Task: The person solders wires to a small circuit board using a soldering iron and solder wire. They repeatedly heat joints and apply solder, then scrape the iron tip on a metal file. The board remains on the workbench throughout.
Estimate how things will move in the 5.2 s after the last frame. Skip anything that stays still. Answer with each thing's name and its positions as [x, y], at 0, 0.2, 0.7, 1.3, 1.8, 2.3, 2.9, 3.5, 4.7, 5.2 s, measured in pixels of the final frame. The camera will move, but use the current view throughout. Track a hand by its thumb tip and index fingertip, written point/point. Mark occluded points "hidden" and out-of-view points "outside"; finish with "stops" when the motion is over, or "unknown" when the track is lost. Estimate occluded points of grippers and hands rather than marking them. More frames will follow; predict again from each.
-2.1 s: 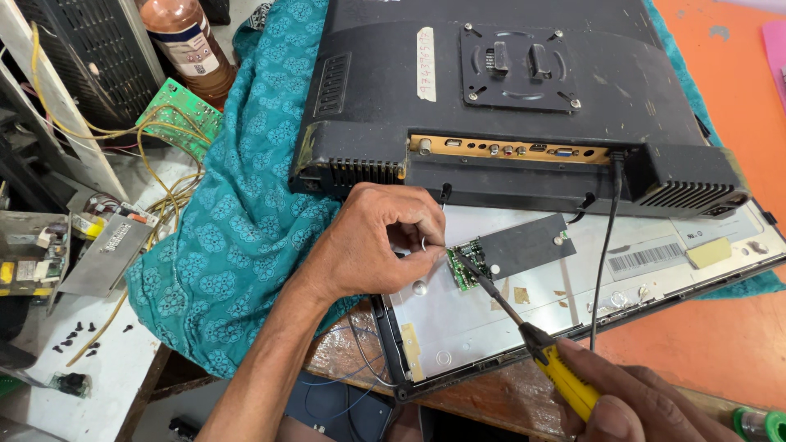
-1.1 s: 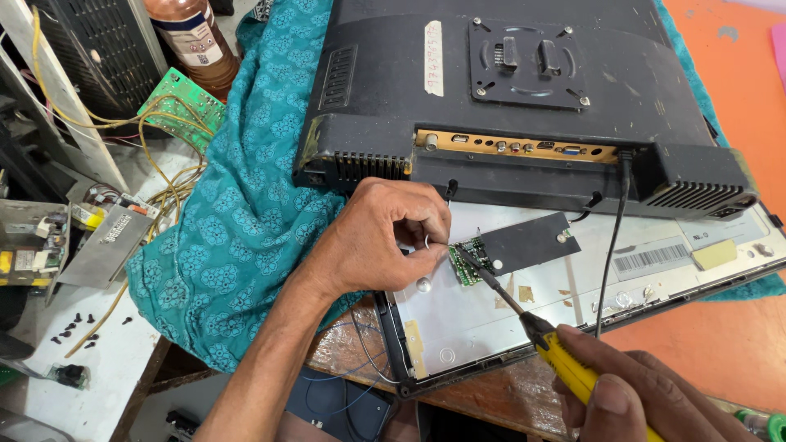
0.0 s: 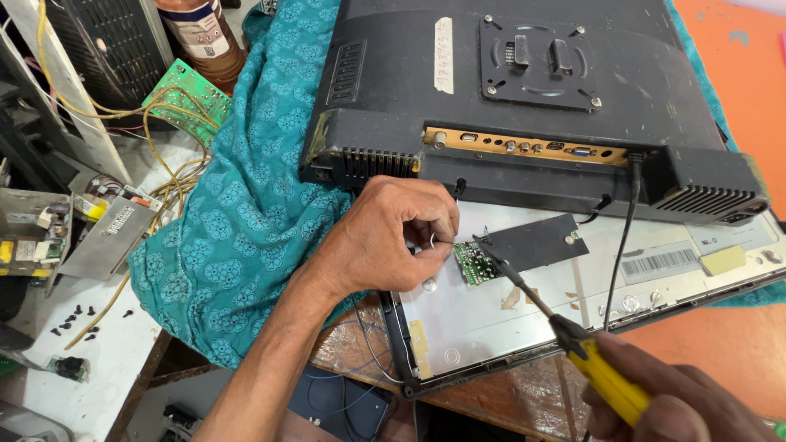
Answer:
yellow soldering iron: [581, 351] [583, 361] [616, 381] [611, 265] [581, 234] [592, 236] [588, 238] [588, 235] [579, 235] outside
small green circuit board with black cover: [504, 253] [504, 253] [504, 253] [504, 253] [496, 254] [502, 256] [498, 256] [498, 254] [495, 253] [477, 252]
left hand: [441, 248]/[438, 248] [440, 248]/[438, 248] [441, 248]/[441, 247] [443, 249]/[447, 244] [445, 256]/[451, 240] [454, 269]/[463, 246] [443, 254]/[460, 235] [441, 240]/[443, 234] [443, 253]/[448, 241] [445, 236]/[448, 232]
right hand: [643, 375]/[615, 335] [651, 400]/[625, 353] [657, 374]/[631, 384] [515, 309]/[571, 291] [490, 281]/[543, 254] [492, 280]/[548, 259] [487, 277]/[543, 260] [490, 275]/[544, 257] [482, 281]/[537, 260] [643, 359]/outside

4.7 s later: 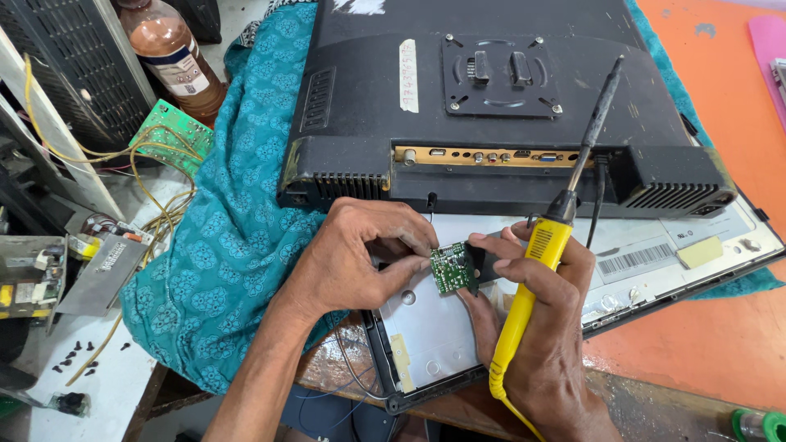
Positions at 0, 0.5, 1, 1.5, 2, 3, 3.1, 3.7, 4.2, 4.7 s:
yellow soldering iron: [548, 239] outside outside outside [565, 210] [534, 199] [533, 199] [524, 201] [546, 202] [550, 208]
round tin of flux: hidden hidden outside outside [473, 233] [441, 235] [439, 236] [437, 240] [449, 237] [454, 238]
small green circuit board with black cover: [475, 262] [459, 261] stops
left hand: [423, 266]/[426, 254] [423, 249]/[426, 245] [402, 233]/[407, 228] [422, 230]/[425, 228] [423, 218]/[428, 213] [417, 223]/[421, 211] [416, 224]/[420, 211] [416, 224]/[422, 207] [418, 221]/[421, 213] [418, 225]/[422, 218]
right hand: [462, 290]/[507, 268] [622, 358]/[766, 368] outside [713, 368]/outside [453, 259]/[525, 233] [423, 265]/[492, 226] [420, 267]/[489, 228] [417, 272]/[484, 230] [428, 265]/[503, 231] [432, 266]/[505, 237]

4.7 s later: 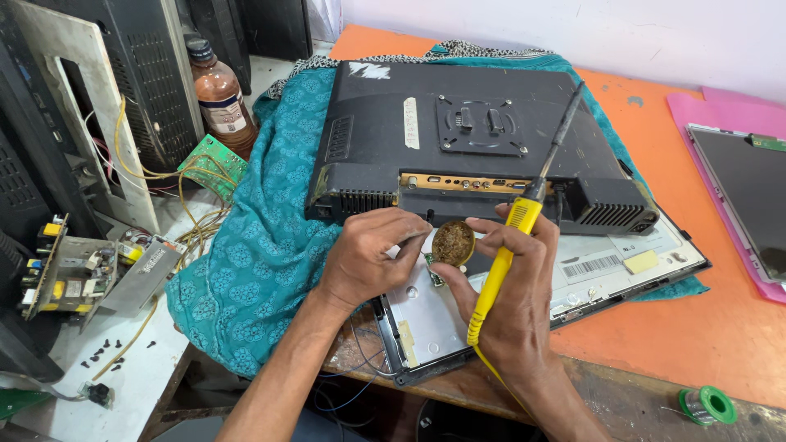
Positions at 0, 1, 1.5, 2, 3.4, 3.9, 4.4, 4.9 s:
yellow soldering iron: [523, 216] [683, 286] [709, 342] outside outside outside [508, 375] [496, 366]
round tin of flux: [452, 243] [561, 280] [617, 345] [609, 347] stops
thin grey wire: [357, 343] [356, 346] [357, 347] [343, 328] [344, 331] [350, 339] [356, 346] [356, 348]
left hand: [423, 236]/[426, 230] [420, 242]/[428, 232] [425, 255]/[431, 242] [407, 248]/[412, 239] [409, 247]/[410, 243] [418, 252]/[423, 241] [422, 254]/[428, 243] [424, 257]/[430, 245]
right hand: [435, 266]/[492, 235] [537, 310]/[644, 295] [602, 365]/[683, 352] outside outside outside [536, 400]/[530, 382] [518, 379]/[512, 365]

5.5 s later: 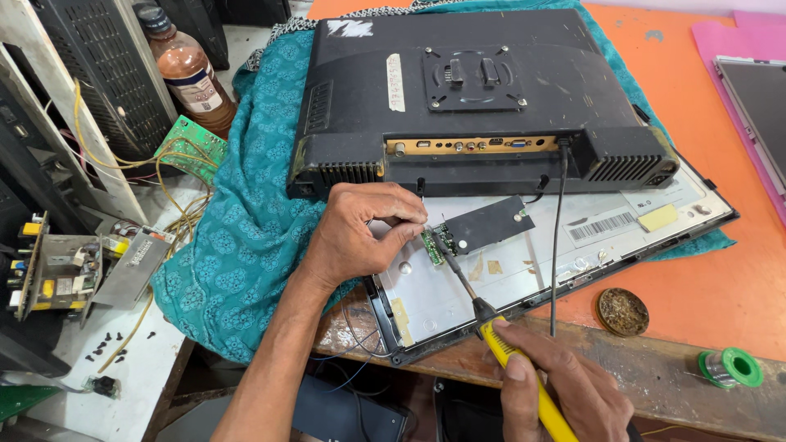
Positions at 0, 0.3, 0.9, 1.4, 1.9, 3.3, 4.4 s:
yellow soldering iron: [495, 334] [494, 333] [501, 334] [517, 337] [524, 352] [529, 370] [528, 369]
right hand: [518, 345]/[511, 328] [518, 347]/[511, 329] [524, 346]/[518, 330] [543, 350]/[537, 335] [551, 364]/[546, 346] [562, 390]/[542, 359] [558, 385]/[539, 357]

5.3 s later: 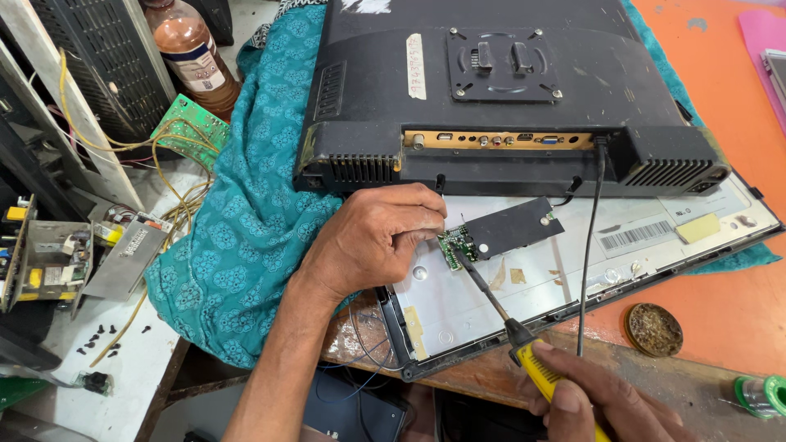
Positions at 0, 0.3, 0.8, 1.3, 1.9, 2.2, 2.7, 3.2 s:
yellow soldering iron: [531, 355] [526, 349] [521, 344] [516, 345] [526, 346] [539, 356] [549, 366] [556, 376]
right hand: [566, 370]/[559, 351] [555, 362]/[553, 350] [543, 358]/[546, 347] [535, 361]/[535, 343] [553, 360]/[553, 345] [571, 369]/[569, 351] [580, 381]/[578, 361] [579, 406]/[571, 365]

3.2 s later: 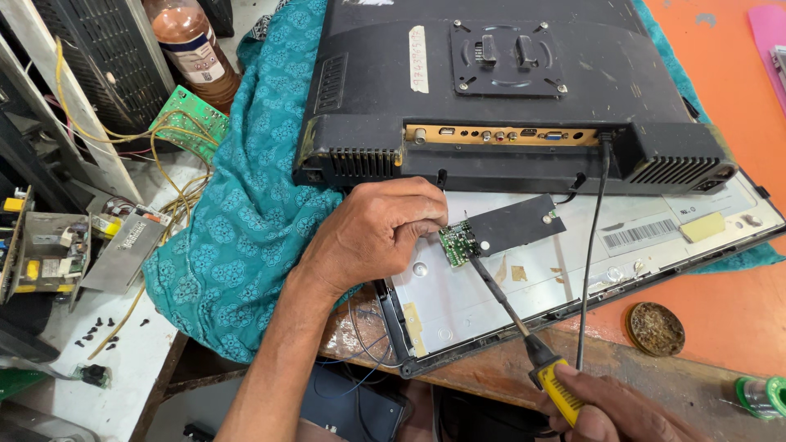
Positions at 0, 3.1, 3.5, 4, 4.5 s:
yellow soldering iron: [554, 374] [662, 425] outside outside outside
thin grey wire: [357, 331] [327, 384] [483, 367] [495, 377] [485, 373]
left hand: [422, 222]/[440, 218] [470, 299]/[449, 295] [635, 402]/[624, 386] [645, 401]/[636, 390] [638, 401]/[626, 385]
right hand: [577, 404]/[569, 363] [713, 404]/[676, 405] outside outside outside

